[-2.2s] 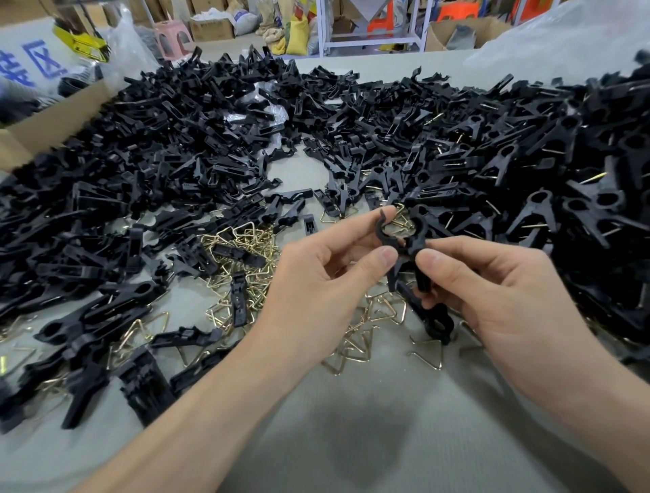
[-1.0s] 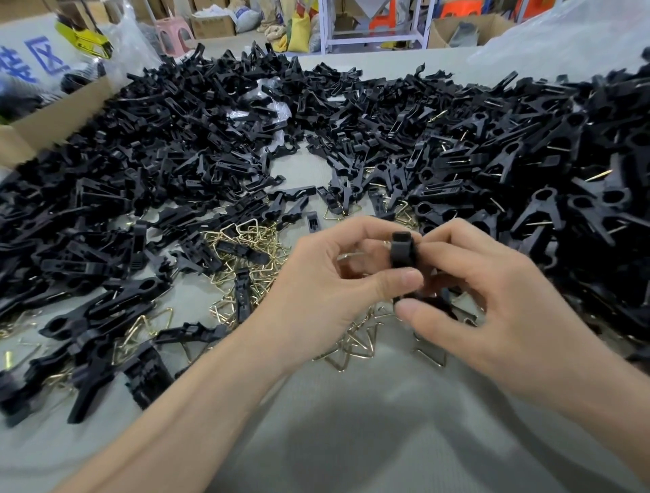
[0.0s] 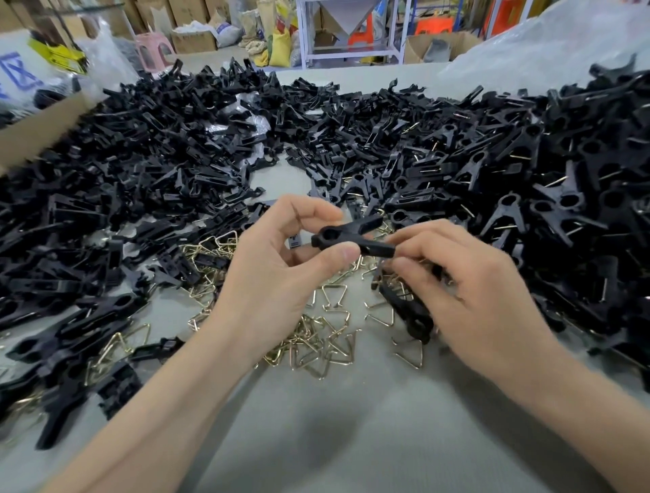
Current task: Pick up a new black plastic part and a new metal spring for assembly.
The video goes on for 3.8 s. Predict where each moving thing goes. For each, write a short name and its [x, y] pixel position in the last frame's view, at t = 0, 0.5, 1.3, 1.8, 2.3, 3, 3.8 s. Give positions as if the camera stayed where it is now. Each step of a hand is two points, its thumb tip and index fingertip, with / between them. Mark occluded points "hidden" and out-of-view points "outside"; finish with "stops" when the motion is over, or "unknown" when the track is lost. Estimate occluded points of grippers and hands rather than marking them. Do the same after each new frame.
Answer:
black plastic clip: [348, 236] [357, 242] [377, 262] [385, 261] [389, 273] [406, 268] [394, 292]
brass triangular wire spring: [386, 266] [403, 252] [405, 258] [424, 262] [414, 272] [433, 264] [424, 286]
left hand: [360, 254]/[349, 216] [362, 260]/[367, 223] [386, 287]/[380, 254] [390, 292]/[386, 252] [400, 304]/[387, 269] [417, 289]/[415, 252] [428, 319]/[430, 244]
right hand: [391, 262]/[382, 269] [416, 243]/[405, 242] [402, 251]/[396, 268] [415, 247]/[411, 272] [397, 246]/[417, 283] [470, 214]/[392, 265] [409, 270]/[351, 305]

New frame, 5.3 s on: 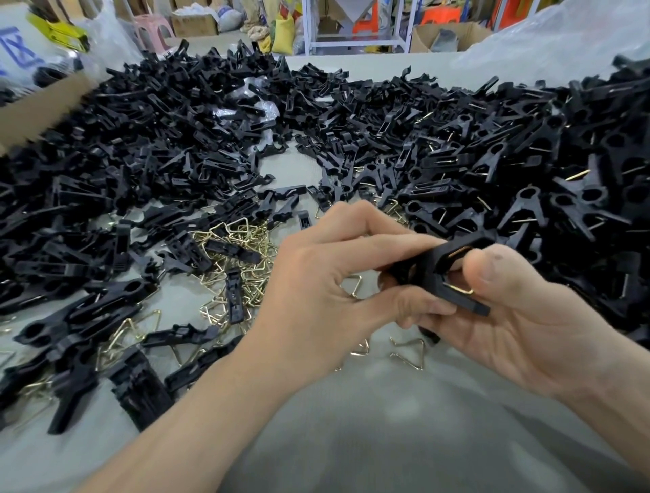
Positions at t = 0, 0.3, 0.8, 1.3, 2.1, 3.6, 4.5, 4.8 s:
black plastic clip: [429, 270] [418, 276] [419, 279] [429, 270] [431, 273] [424, 265] [421, 238] [420, 240]
brass triangular wire spring: [456, 272] [448, 281] [449, 270] [464, 262] [465, 274] [448, 254] [463, 231] [464, 229]
left hand: [453, 296]/[448, 220] [461, 309]/[455, 217] [462, 308]/[453, 237] [444, 279]/[432, 234] [456, 284]/[447, 236] [470, 266]/[458, 225] [425, 268]/[426, 217] [422, 266]/[418, 226]
right hand: [474, 254]/[414, 298] [472, 279]/[387, 299] [461, 283]/[402, 309] [506, 233]/[387, 263] [478, 233]/[385, 270] [471, 255]/[389, 296] [472, 224]/[464, 243] [474, 224]/[471, 244]

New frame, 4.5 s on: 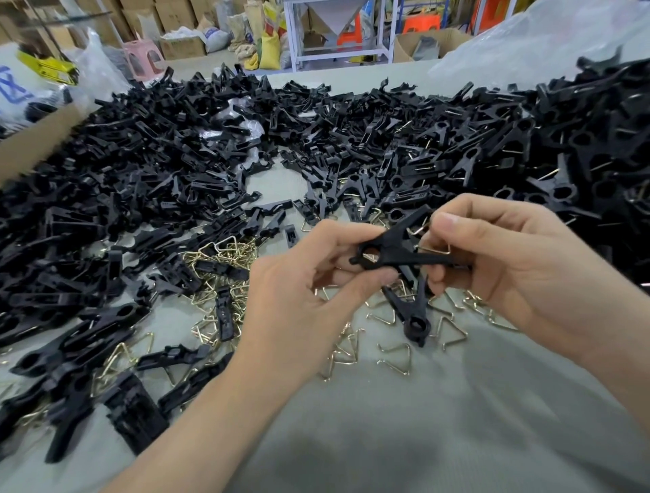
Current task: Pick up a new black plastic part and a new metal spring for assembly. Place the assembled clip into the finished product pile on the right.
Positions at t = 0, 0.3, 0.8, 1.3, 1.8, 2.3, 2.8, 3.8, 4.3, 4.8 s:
black plastic clip: [394, 248] [394, 249] [377, 238] [339, 215] [319, 198] [336, 215] [340, 216] [345, 218] [349, 224] [381, 244]
brass triangular wire spring: [431, 239] [431, 238] [425, 237] [416, 236] [393, 347] hidden hidden hidden hidden hidden
brass triangular wire spring: [382, 312] [382, 312] [382, 312] [382, 312] [382, 312] hidden hidden [386, 320] [394, 275] [412, 250]
left hand: [400, 276]/[395, 228] [398, 274]/[389, 237] [384, 258]/[383, 230] [347, 239]/[343, 212] [325, 221]/[322, 204] [339, 236]/[333, 211] [345, 236]/[338, 212] [348, 238]/[347, 210] [357, 242]/[359, 212] [381, 269]/[388, 241]
right hand: [438, 233]/[433, 250] [439, 232]/[439, 251] [438, 233]/[423, 227] [423, 226]/[422, 224] [390, 364]/[418, 366] [362, 384]/[379, 373] [377, 356]/[386, 358] [362, 329]/[363, 326] [376, 276]/[383, 286] [424, 252]/[406, 240]

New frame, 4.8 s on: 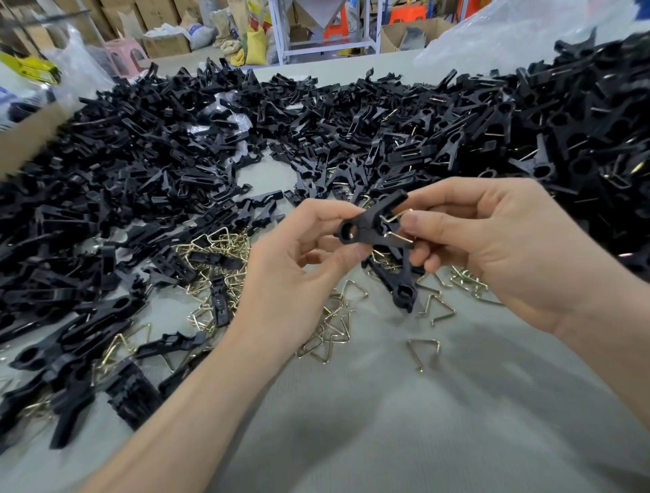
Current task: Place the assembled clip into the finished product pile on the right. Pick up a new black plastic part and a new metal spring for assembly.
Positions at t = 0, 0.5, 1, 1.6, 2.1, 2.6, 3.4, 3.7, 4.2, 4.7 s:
black plastic clip: [370, 226] [383, 243] [391, 243] [393, 252] [377, 272] [376, 265] [398, 261] outside hidden hidden
brass triangular wire spring: [398, 228] [407, 237] [415, 232] [411, 249] [394, 270] hidden hidden hidden hidden hidden
black plastic clip half: hidden hidden hidden hidden hidden hidden hidden hidden [247, 208] [282, 237]
black plastic clip half: hidden hidden hidden hidden hidden hidden hidden hidden [328, 220] [316, 211]
left hand: [370, 251]/[376, 221] [383, 266]/[381, 227] [394, 262]/[393, 225] [395, 274]/[394, 236] [421, 292]/[412, 238] [417, 278]/[413, 234] [387, 286]/[387, 179] [329, 242]/[313, 208] [247, 211]/[246, 185] [298, 238]/[298, 217]
right hand: [409, 229]/[392, 220] [394, 236]/[415, 238] [424, 210]/[354, 243] [412, 223]/[344, 247] [384, 247]/[342, 291] [380, 237]/[338, 283] [383, 276]/[450, 281] [605, 74]/outside [343, 213]/[292, 200] [313, 207]/[297, 205]

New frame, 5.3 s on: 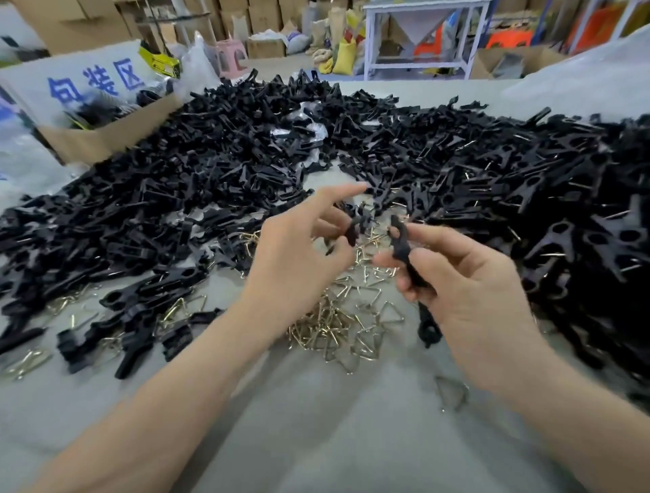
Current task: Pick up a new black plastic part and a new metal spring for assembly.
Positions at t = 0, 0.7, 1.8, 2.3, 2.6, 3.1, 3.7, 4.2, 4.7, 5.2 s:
black plastic clip half: [352, 230] [396, 258] [397, 259] [394, 257] [393, 256] [394, 261] [394, 261] [395, 262] [345, 193] [370, 211]
black plastic clip half: [405, 251] [420, 258] [418, 258] [416, 256] [415, 256] [411, 258] [410, 258] [406, 262] [347, 201] [374, 222]
left hand: [342, 245]/[368, 191] [391, 257]/[398, 234] [389, 255]/[399, 231] [390, 252]/[401, 229] [392, 253]/[403, 228] [389, 259]/[399, 236] [387, 261]/[398, 234] [400, 266]/[413, 233] [355, 215]/[343, 188] [379, 231]/[373, 200]
right hand: [402, 253]/[386, 235] [423, 258]/[402, 247] [418, 252]/[415, 246] [418, 255]/[415, 245] [415, 252]/[413, 244] [414, 249]/[413, 255] [409, 250]/[412, 255] [413, 253]/[400, 244] [378, 310]/[362, 281] [385, 302]/[384, 302]

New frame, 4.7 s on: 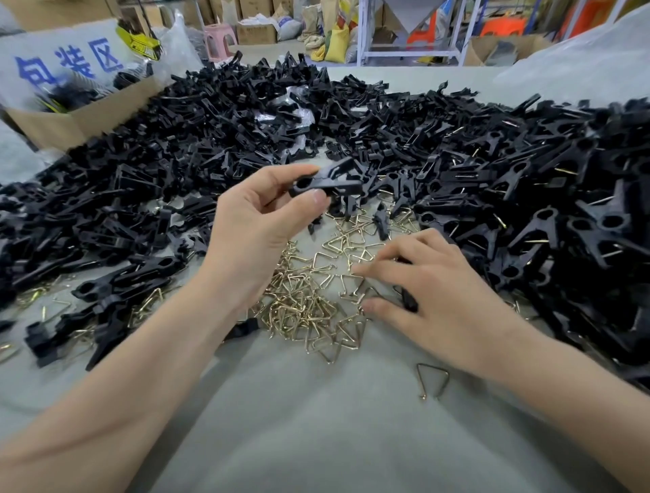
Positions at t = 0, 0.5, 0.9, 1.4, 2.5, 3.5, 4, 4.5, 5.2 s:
black plastic clip half: [327, 177] [353, 195] [362, 208] [375, 231] [383, 238] [393, 241] [390, 244] [400, 250] [395, 259]
black plastic clip half: [329, 186] [356, 208] [365, 223] [378, 246] [387, 254] [394, 260] [390, 267] [399, 277] [390, 287]
brass triangular wire spring: [368, 298] [377, 293] [398, 255] [411, 239] [413, 248] [411, 251] [404, 259] [411, 253] hidden
left hand: [337, 200]/[325, 172] [361, 216]/[356, 185] [366, 238]/[363, 205] [375, 263]/[371, 235] [385, 268]/[378, 239] [402, 270]/[402, 235] [397, 268]/[400, 232] [415, 276]/[410, 236] [395, 283]/[393, 253]
right hand: [362, 298]/[346, 269] [369, 290]/[369, 290] [392, 257]/[397, 252] [416, 234]/[409, 233] [414, 238]/[417, 230] [411, 221]/[368, 240] [410, 235]/[357, 241] [391, 263]/[359, 279] [387, 268]/[356, 282]

